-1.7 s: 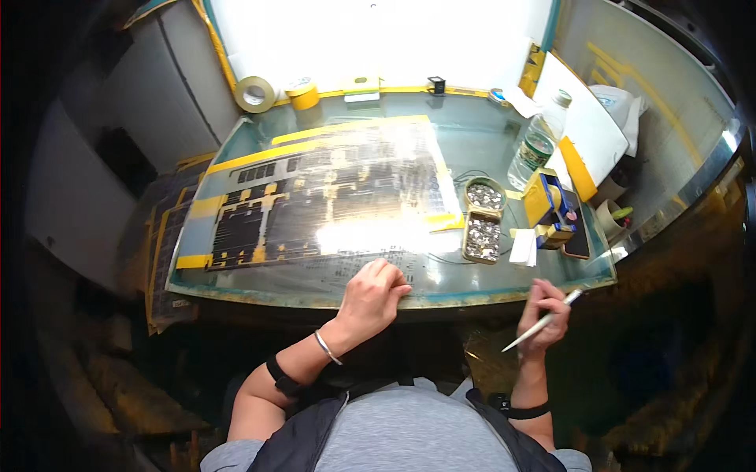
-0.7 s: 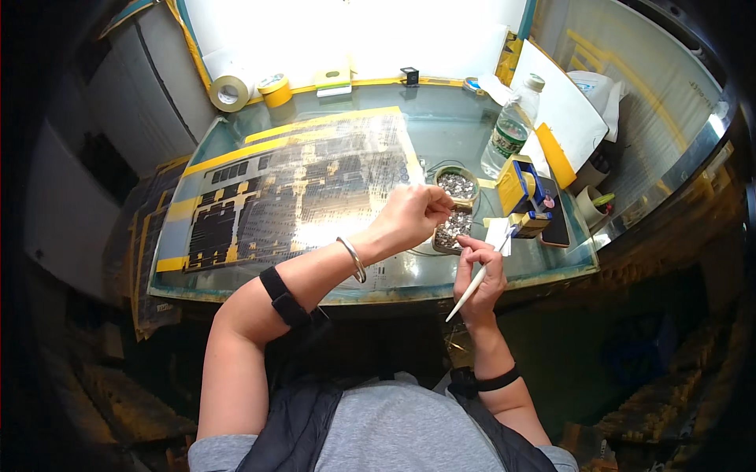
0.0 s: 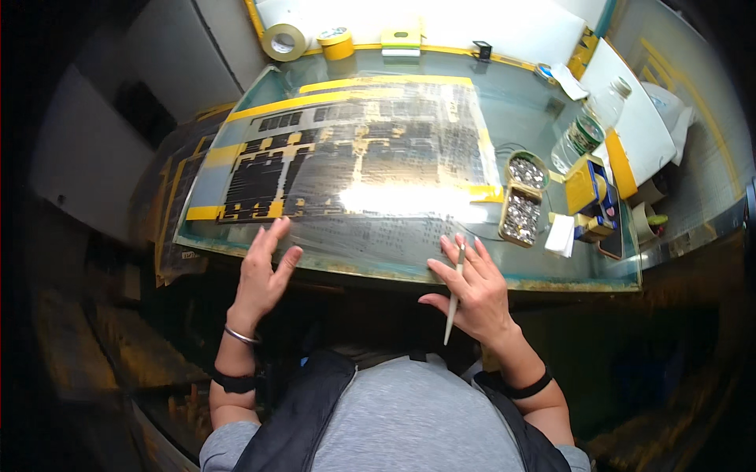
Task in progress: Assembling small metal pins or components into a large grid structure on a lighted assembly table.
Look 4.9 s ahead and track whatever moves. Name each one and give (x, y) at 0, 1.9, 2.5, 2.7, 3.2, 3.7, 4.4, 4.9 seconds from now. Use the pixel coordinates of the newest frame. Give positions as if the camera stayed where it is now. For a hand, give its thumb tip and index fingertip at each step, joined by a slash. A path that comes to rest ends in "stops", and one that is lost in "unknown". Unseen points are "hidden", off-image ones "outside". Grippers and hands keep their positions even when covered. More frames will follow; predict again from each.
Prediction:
white craft knife: (455, 293) (488, 286) (493, 286) (522, 261) (507, 180) (519, 208) (405, 269) (439, 255)
open hinged tin of metal pins: (523, 198) (523, 198) (523, 198) (523, 198) (519, 217) (512, 176) (511, 184) (511, 184)
clear film sheet with faint grid print: (360, 168) (316, 99) (391, 92) stops
black patterned film sheet: (325, 169) (325, 169) (325, 169) (331, 173) (311, 197) (302, 192) (273, 142) (58, 224)
black patterned film sheet with window blocks: (321, 139) (321, 139) (321, 139) (321, 139) (318, 173) (318, 174) (339, 222) (281, 183)
left hand: (300, 251)/(286, 220) (288, 119)/(288, 118) (441, 220)/(447, 188) (455, 252)/(457, 204) (370, 277)/(380, 247) (335, 236)/(342, 216) (231, 203)/(185, 180) (58, 336)/(58, 335)
right hand: (428, 297)/(436, 262) (476, 262)/(477, 256) (481, 258)/(484, 253) (503, 232)/(509, 221) (513, 172)/(512, 167) (524, 201)/(520, 197) (399, 291)/(382, 253) (404, 219)/(391, 204)

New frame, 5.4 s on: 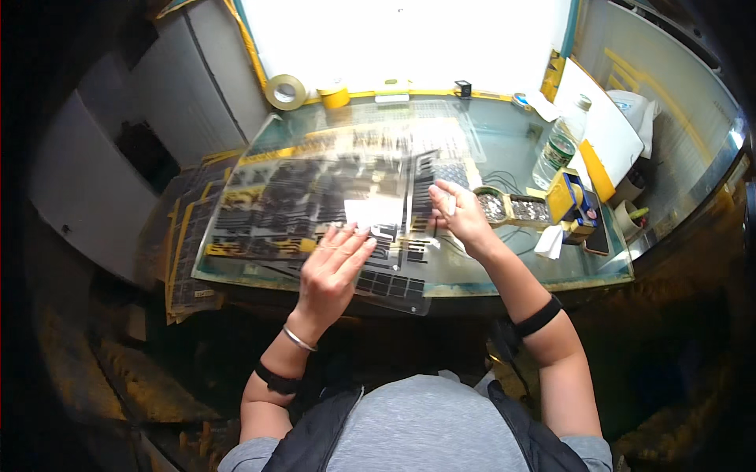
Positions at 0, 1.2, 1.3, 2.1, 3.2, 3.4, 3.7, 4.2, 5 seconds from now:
white craft knife: (450, 205) (494, 307) (492, 309) (492, 314) (482, 315) (488, 311) (501, 294) (473, 306) (503, 276)
black patterned film sheet: (321, 209) (354, 206) stops
left hand: (349, 257)/(368, 241) (434, 315)/(433, 284) (434, 315)/(433, 285) (430, 308)/(432, 287) (431, 305)/(433, 290) (431, 304)/(433, 291) (438, 295)/(430, 288) (430, 263)/(425, 263) (440, 272)/(444, 266)
right hand: (433, 190)/(432, 190) (471, 298)/(466, 285) (470, 299)/(466, 287) (464, 306)/(463, 299) (460, 301)/(458, 296) (458, 294)/(458, 288) (469, 279)/(470, 269) (450, 279)/(452, 272) (461, 270)/(476, 258)

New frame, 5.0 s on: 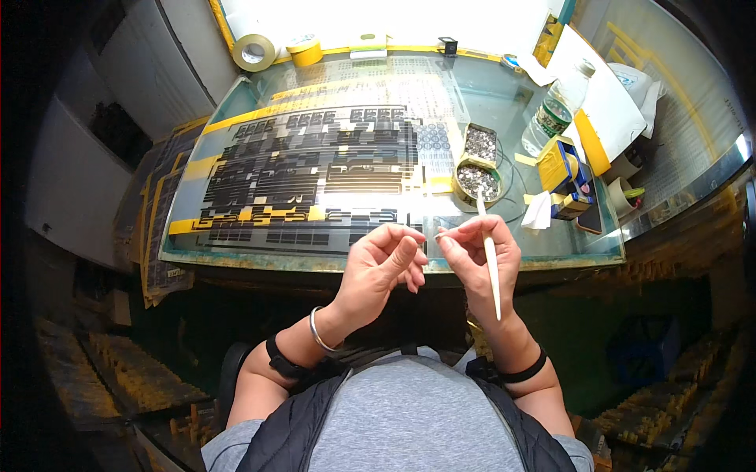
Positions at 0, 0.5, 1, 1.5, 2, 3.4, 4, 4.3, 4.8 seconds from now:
white craft knife: (489, 254) (484, 270) (482, 277) (491, 264) (546, 279) (587, 319) (459, 287) (459, 290) (450, 300)
black patterned film sheet: (310, 165) (310, 165) (310, 165) (310, 165) (310, 165) (310, 165) (313, 185) stops
left hand: (416, 247)/(421, 239) (429, 255)/(434, 241) (430, 259)/(433, 254) (426, 246)/(433, 254) (473, 173)/(469, 177) (382, 245)/(375, 206) (398, 282)/(401, 249) stops
right hand: (441, 245)/(458, 231) (437, 251)/(457, 242) (436, 258)/(454, 251) (442, 258)/(460, 244) (514, 259)/(533, 256) (601, 281)/(596, 261) (437, 275)/(435, 267) (433, 275)/(432, 269) (430, 280)/(428, 276)

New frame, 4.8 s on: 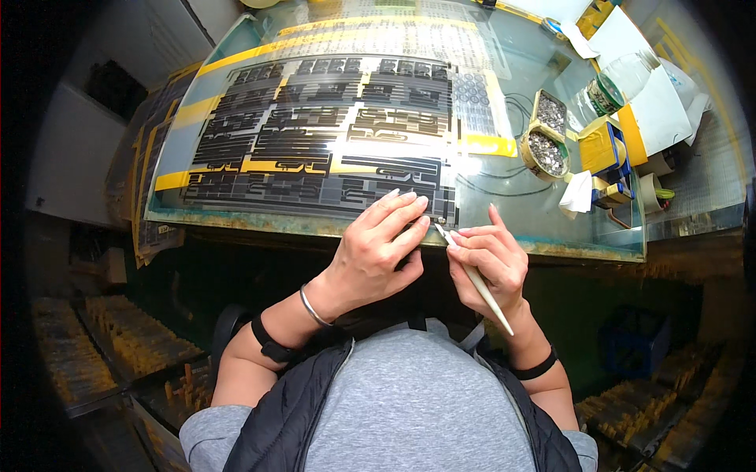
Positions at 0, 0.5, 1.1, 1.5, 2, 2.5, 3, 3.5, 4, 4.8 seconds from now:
white craft knife: (475, 280) (492, 248) (473, 246) (480, 245) (465, 239) (496, 228) (481, 228) (482, 231) (583, 289) (611, 292)
left hand: (415, 252)/(427, 222) (425, 222)/(427, 210) (431, 215)/(430, 207) (418, 222)/(423, 207) (425, 241)/(427, 226) (425, 231)/(422, 224) (438, 219)/(434, 211) (435, 220)/(431, 214) (526, 138)/(521, 126) (461, 216)/(472, 201)
right hand: (454, 254)/(454, 251) (462, 208)/(465, 196) (451, 220)/(457, 208) (449, 220)/(456, 212) (448, 215)/(459, 215) (476, 203)/(489, 205) (464, 210)/(476, 209) (463, 210)/(478, 210) (581, 259)/(586, 264) (618, 271)/(619, 281)

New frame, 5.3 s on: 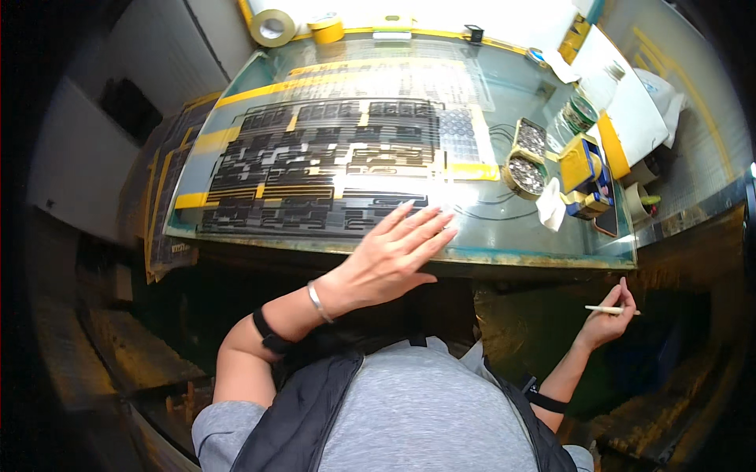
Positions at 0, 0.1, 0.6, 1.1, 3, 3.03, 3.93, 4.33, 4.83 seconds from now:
white craft knife: (611, 309) (610, 307) (484, 201) (514, 226) (470, 285) (467, 285) (470, 260) (473, 258) (459, 263)
black patterned film sheet: (327, 165) (327, 165) (317, 196) (357, 136) (370, 143) stops
black patterned film sheet with window blocks: hidden hidden (315, 195) (357, 141) (368, 152) stops
left hand: (429, 274)/(452, 230) (433, 266)/(453, 232) (334, 312)/(346, 313) (341, 300)/(365, 307) (422, 267)/(425, 247) (423, 265)/(425, 246) (431, 238)/(427, 231) (423, 235)/(425, 220) (427, 260)/(428, 244)
right hand: (619, 287)/(621, 287) (618, 279)/(619, 278) (460, 179)/(464, 190) (486, 190)/(502, 195) (453, 265)/(452, 258) (452, 264)/(452, 257) (440, 245)/(451, 231) (441, 246)/(450, 230) (445, 237)/(450, 233)

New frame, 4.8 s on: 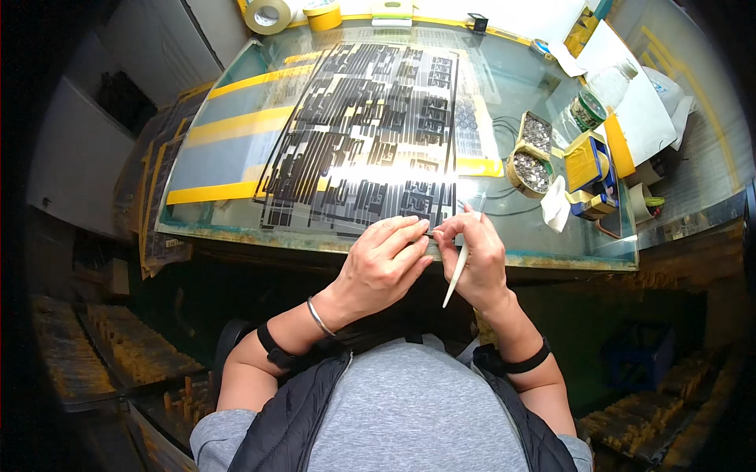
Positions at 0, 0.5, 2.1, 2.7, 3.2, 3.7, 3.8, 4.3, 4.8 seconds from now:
white craft knife: (458, 262) (487, 243) (470, 260) (481, 256) (530, 251) (538, 248) (536, 262) (491, 290) (479, 296)
left hand: (424, 259)/(425, 242) (427, 250)/(426, 240) (432, 232)/(429, 230) (434, 228)/(427, 223) (519, 160)/(523, 148) (443, 257)/(460, 215) (408, 273)/(419, 228) (432, 273)/(443, 242) (434, 268)/(447, 244)
right hand: (444, 234)/(449, 230) (472, 217)/(484, 222) (467, 228)/(465, 219) (468, 217)/(469, 214) (520, 219)/(526, 215) (543, 240)/(533, 196) (523, 241)/(514, 212) (469, 271)/(470, 258) (463, 266)/(462, 261)

